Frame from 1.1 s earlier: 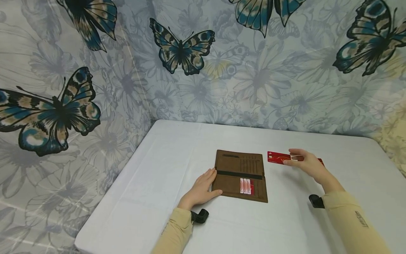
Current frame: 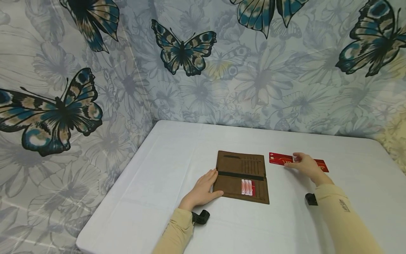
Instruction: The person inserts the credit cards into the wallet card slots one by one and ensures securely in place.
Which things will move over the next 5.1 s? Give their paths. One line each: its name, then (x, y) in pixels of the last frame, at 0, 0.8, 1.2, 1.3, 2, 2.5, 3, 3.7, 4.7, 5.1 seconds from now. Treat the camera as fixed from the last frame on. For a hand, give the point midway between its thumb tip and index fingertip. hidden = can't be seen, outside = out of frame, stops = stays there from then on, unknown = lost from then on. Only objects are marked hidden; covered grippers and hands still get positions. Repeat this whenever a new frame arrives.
red VIP card: (281, 159) (281, 160) (281, 159) (281, 159) (281, 159) (278, 160) (268, 174) (270, 181) (269, 188) (269, 192)
right hand: (295, 161) (296, 163) (296, 162) (297, 161) (298, 157) (296, 158) (286, 171) (285, 179) (284, 187) (284, 189)

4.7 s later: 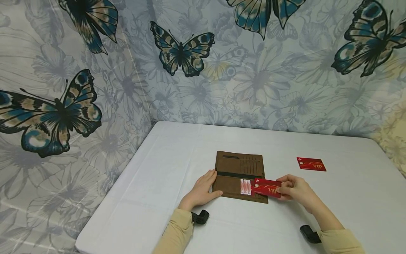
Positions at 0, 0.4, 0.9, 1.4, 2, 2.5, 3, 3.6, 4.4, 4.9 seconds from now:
red VIP card: (268, 188) (268, 191) (267, 191) (266, 191) (264, 189) (263, 189) (262, 188) stops
right hand: (283, 186) (283, 188) (281, 188) (279, 188) (276, 186) (274, 186) (272, 187) (270, 187) (267, 187) (267, 186)

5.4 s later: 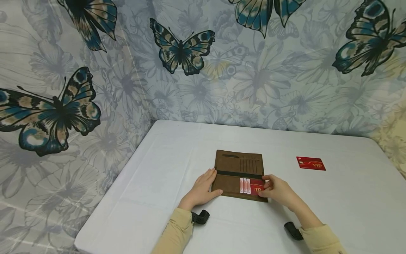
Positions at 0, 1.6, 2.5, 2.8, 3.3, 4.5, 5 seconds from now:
right hand: (267, 188) (271, 193) (268, 193) (268, 193) (266, 197) (261, 198) (261, 198)

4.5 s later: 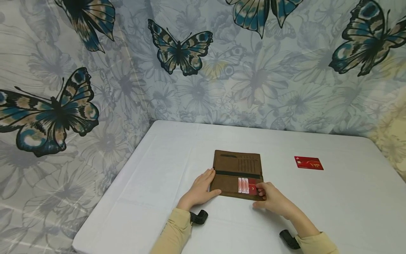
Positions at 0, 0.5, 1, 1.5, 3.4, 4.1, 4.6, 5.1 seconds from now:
right hand: (260, 197) (259, 197) (259, 195) (262, 194) (327, 161) (320, 162) unknown

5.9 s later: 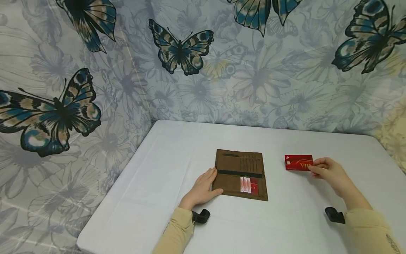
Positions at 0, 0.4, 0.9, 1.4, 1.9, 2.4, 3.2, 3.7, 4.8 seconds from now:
red VIP card: (299, 163) (288, 169) (276, 178) (271, 181) (272, 185) (272, 189) (272, 192) (269, 190) (264, 187)
right hand: (317, 165) (307, 172) (292, 174) (287, 177) (288, 184) (288, 188) (288, 193) (282, 190) (273, 187)

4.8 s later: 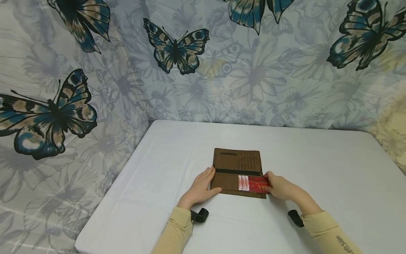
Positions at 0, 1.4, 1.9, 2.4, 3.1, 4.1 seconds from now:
right hand: (271, 184) (274, 189) (273, 190) (271, 189) (267, 191) (266, 191)

